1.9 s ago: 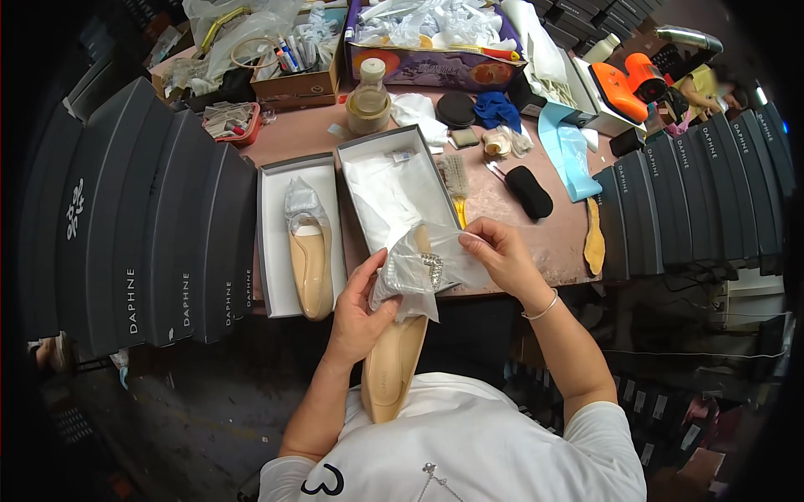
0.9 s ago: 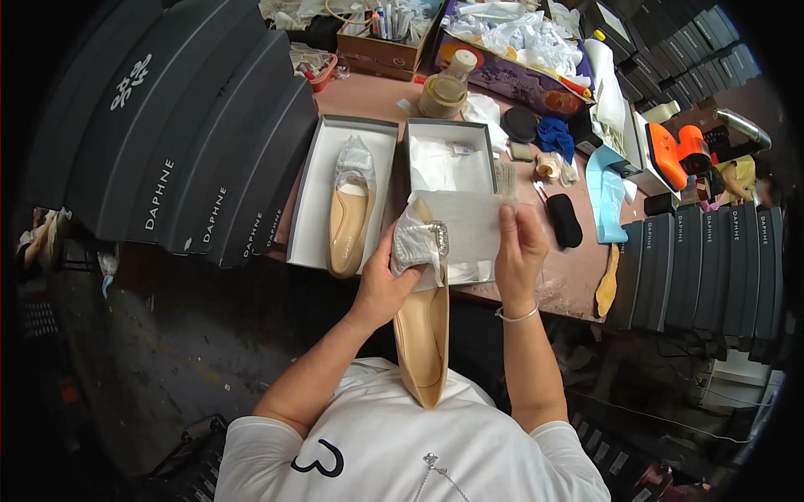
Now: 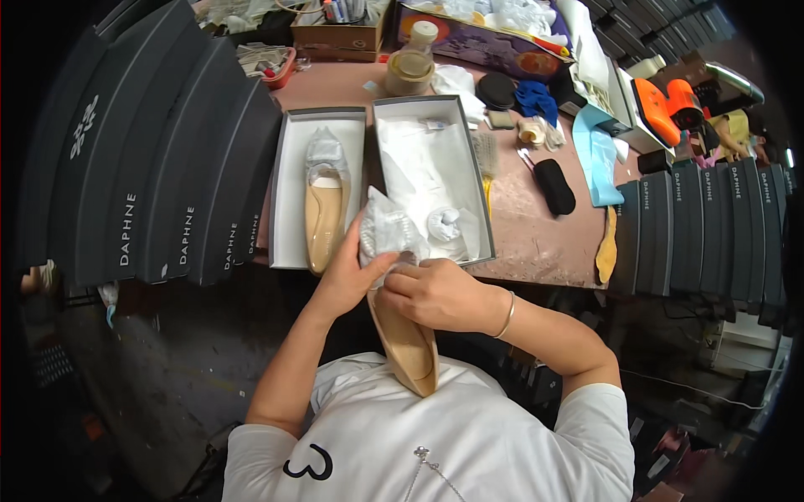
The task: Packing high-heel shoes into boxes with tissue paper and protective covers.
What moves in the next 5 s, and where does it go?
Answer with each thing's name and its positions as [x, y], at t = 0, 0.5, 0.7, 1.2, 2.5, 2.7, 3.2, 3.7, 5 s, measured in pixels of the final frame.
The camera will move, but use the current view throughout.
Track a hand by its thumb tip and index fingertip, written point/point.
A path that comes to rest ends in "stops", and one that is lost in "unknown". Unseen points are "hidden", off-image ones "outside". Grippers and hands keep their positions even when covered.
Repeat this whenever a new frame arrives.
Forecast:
beige high-heel shoe: [401, 307] [403, 294] [414, 299] [421, 286] [468, 216] [452, 241] [462, 246] [472, 257] [500, 223]
beige high-heel shoe: [324, 203] [324, 203] [324, 203] [324, 203] [378, 216] [387, 248] [394, 249] [383, 245] [343, 162]
translucent tissue toe cover: [389, 232] [388, 221] [407, 219] [419, 209] [461, 308] [454, 324] [457, 330] hidden hidden
crumpled white paper ball: [443, 225] [450, 219] [408, 266] hidden hidden hidden hidden hidden hidden
left hand: [396, 253]/[375, 205] [383, 245]/[366, 204] [404, 257]/[391, 196] [411, 245]/[406, 191] [340, 187]/[378, 186] [369, 206]/[407, 210] [378, 219]/[412, 220] [366, 291]/[388, 262] [355, 197]/[333, 141]
right hand: [414, 297]/[400, 281] [454, 237]/[454, 202] [425, 279]/[421, 258] [417, 250]/[447, 175] [500, 187]/[473, 155] [483, 207]/[454, 187] [493, 224]/[463, 196] [498, 301]/[475, 239] [503, 249]/[506, 215]

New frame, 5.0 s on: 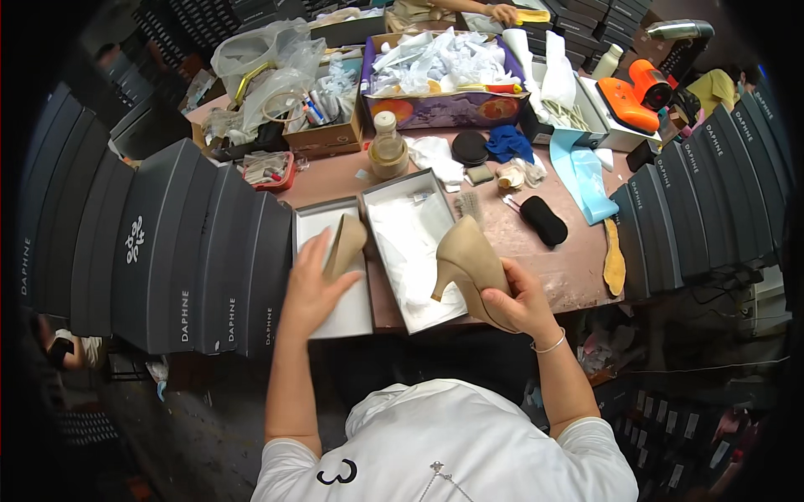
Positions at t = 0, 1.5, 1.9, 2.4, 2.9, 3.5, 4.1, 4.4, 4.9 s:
beige high-heel shoe: [477, 272] [492, 316] [488, 326] [479, 345] [479, 347] [478, 347] [479, 348] [478, 346] [376, 320]
beige high-heel shoe: [342, 251] [343, 274] stops
left hand: [356, 277]/[330, 235] [478, 319]/[483, 276] [473, 302]/[490, 287] [477, 319]/[493, 323] [480, 323]/[494, 329] [478, 322]/[494, 325] [478, 322]/[492, 323] [480, 318]/[496, 314] [333, 283]/[369, 286]
right hand: [483, 294]/[484, 263] [499, 345]/[504, 314] [496, 352]/[496, 322] [489, 343]/[495, 333] [495, 341]/[500, 335] [490, 340]/[498, 332] [490, 339]/[497, 331] [488, 334]/[493, 328] [391, 238]/[389, 232]

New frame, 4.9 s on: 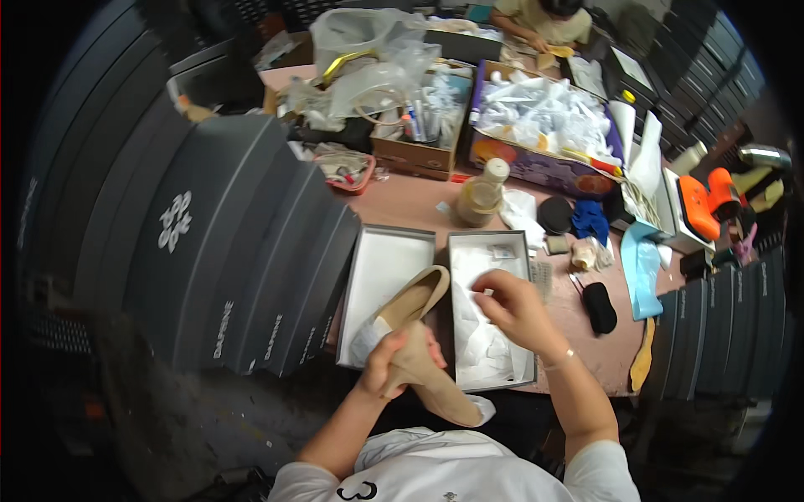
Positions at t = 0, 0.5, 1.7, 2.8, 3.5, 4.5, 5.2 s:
beige high-heel shoe: [433, 380] [410, 373] [455, 411] [501, 434] [494, 435] [497, 443] [490, 437]
translucent tissue toe cover: [481, 409] [454, 398] [497, 440] hidden hidden [529, 460] hidden
small pale cleaning eraser: hidden hidden [517, 352] [503, 434] [496, 445] [536, 406] [508, 446]
left hand: [399, 334]/[432, 342] [386, 332]/[412, 343] [437, 361]/[462, 375] [499, 400]/[515, 418] [496, 405]/[512, 421] [487, 397]/[506, 413] [487, 400]/[505, 418]
right hand: [472, 304]/[470, 296] [384, 220]/[380, 211] [507, 359]/[505, 350] [503, 444]/[514, 440] [511, 444]/[515, 441] [533, 409]/[542, 406] [498, 448]/[509, 443]

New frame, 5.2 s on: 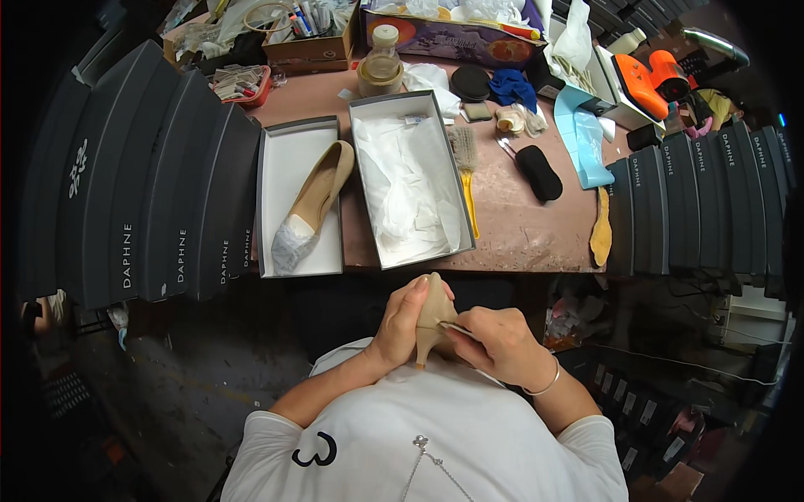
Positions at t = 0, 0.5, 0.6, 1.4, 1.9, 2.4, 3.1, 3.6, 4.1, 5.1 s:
beige high-heel shoe: [435, 324] [428, 320] [431, 319] [433, 321] [364, 304] [381, 372] [369, 365] stops
translucent tissue toe cover: hidden hidden hidden hidden [373, 346] [337, 362] [302, 376] [300, 376] [303, 374] [302, 369]
small pale cleaning eraser: [455, 329] [435, 313] [448, 326] [447, 329] [464, 284] [430, 345] [442, 351] [409, 367] [426, 376] [421, 374]
left hand: [419, 277]/[448, 299] [416, 273]/[447, 297] [415, 273]/[447, 295] [417, 273]/[451, 296] [375, 248]/[394, 275] [401, 321]/[412, 322] [412, 385]/[384, 350] [418, 391]/[388, 359] stops
right hand: [444, 333]/[455, 325] [437, 324]/[445, 316] [444, 329]/[452, 321] [459, 319]/[472, 314] [454, 289]/[458, 284] [420, 354]/[416, 347] [433, 360]/[436, 352] [415, 379]/[424, 370] [425, 381]/[436, 374] [427, 380]/[432, 373]

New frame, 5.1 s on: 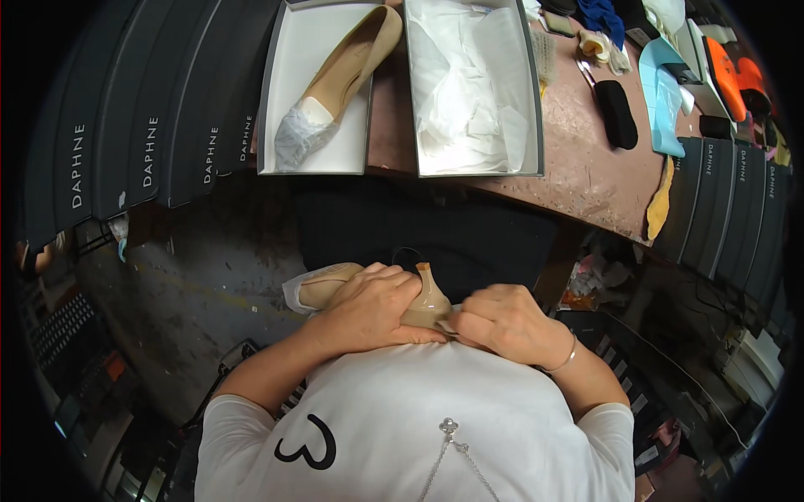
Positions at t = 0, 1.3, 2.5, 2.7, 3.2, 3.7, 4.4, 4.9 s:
beige high-heel shoe: [383, 297] [383, 297] [379, 299] [382, 299] [382, 300] [370, 280] [369, 227] [272, 79]
translucent tissue toe cover: [297, 295] [298, 297] [298, 302] [301, 302] [298, 304] [274, 312] [315, 351] [311, 203]
small pale cleaning eraser: [447, 325] [461, 334] [428, 319] [439, 327] [454, 292] [496, 259] [488, 165] [579, 74]
left hand: [437, 342]/[411, 295] [435, 339]/[409, 290] [433, 339]/[406, 292] [435, 340]/[409, 293] [429, 339]/[407, 287] [414, 309]/[384, 242] [418, 249]/[377, 130] [328, 104]/[222, 15]
right hand: [453, 333]/[462, 326] [462, 325]/[471, 318] [437, 329]/[455, 320] [440, 327]/[451, 318] [445, 313]/[459, 306] [475, 257]/[479, 251] [481, 162]/[459, 144] [570, 79]/[559, 69]

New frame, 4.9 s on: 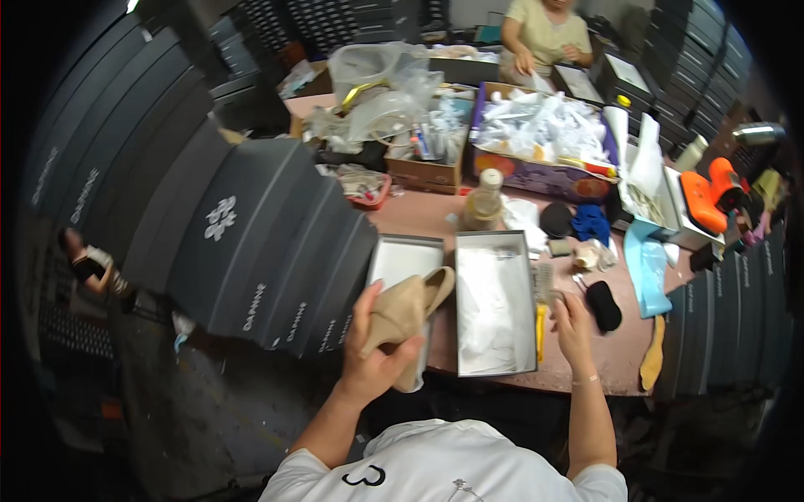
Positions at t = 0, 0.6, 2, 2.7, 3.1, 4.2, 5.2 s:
beige high-heel shoe: [398, 326] [402, 316] [416, 354] [536, 335] [523, 329] [486, 382] [488, 355]
beige high-heel shoe: [433, 291] [433, 291] [433, 291] [424, 304] [409, 288] [432, 369] [427, 338]
translucent tissue toe cover: [410, 382] hidden [438, 399] [522, 398] hidden hidden [471, 419]
small pale cleaning eraser: [558, 297] [543, 229] [510, 208] stops
yellow-handled brush: [541, 309] [541, 309] [574, 310] [570, 326] [567, 337] stops
left hand: [420, 342]/[375, 283] [437, 339]/[391, 267] [443, 379]/[415, 309] [443, 331]/[418, 276] [423, 294]/[411, 273] [423, 391]/[436, 371] [415, 305]/[442, 309]
right hand: [555, 300]/[549, 293] [538, 236]/[549, 221] [572, 328]/[582, 307] [517, 373]/[530, 336] [506, 372]/[522, 343] [478, 416]/[476, 382] [513, 335]/[480, 332]

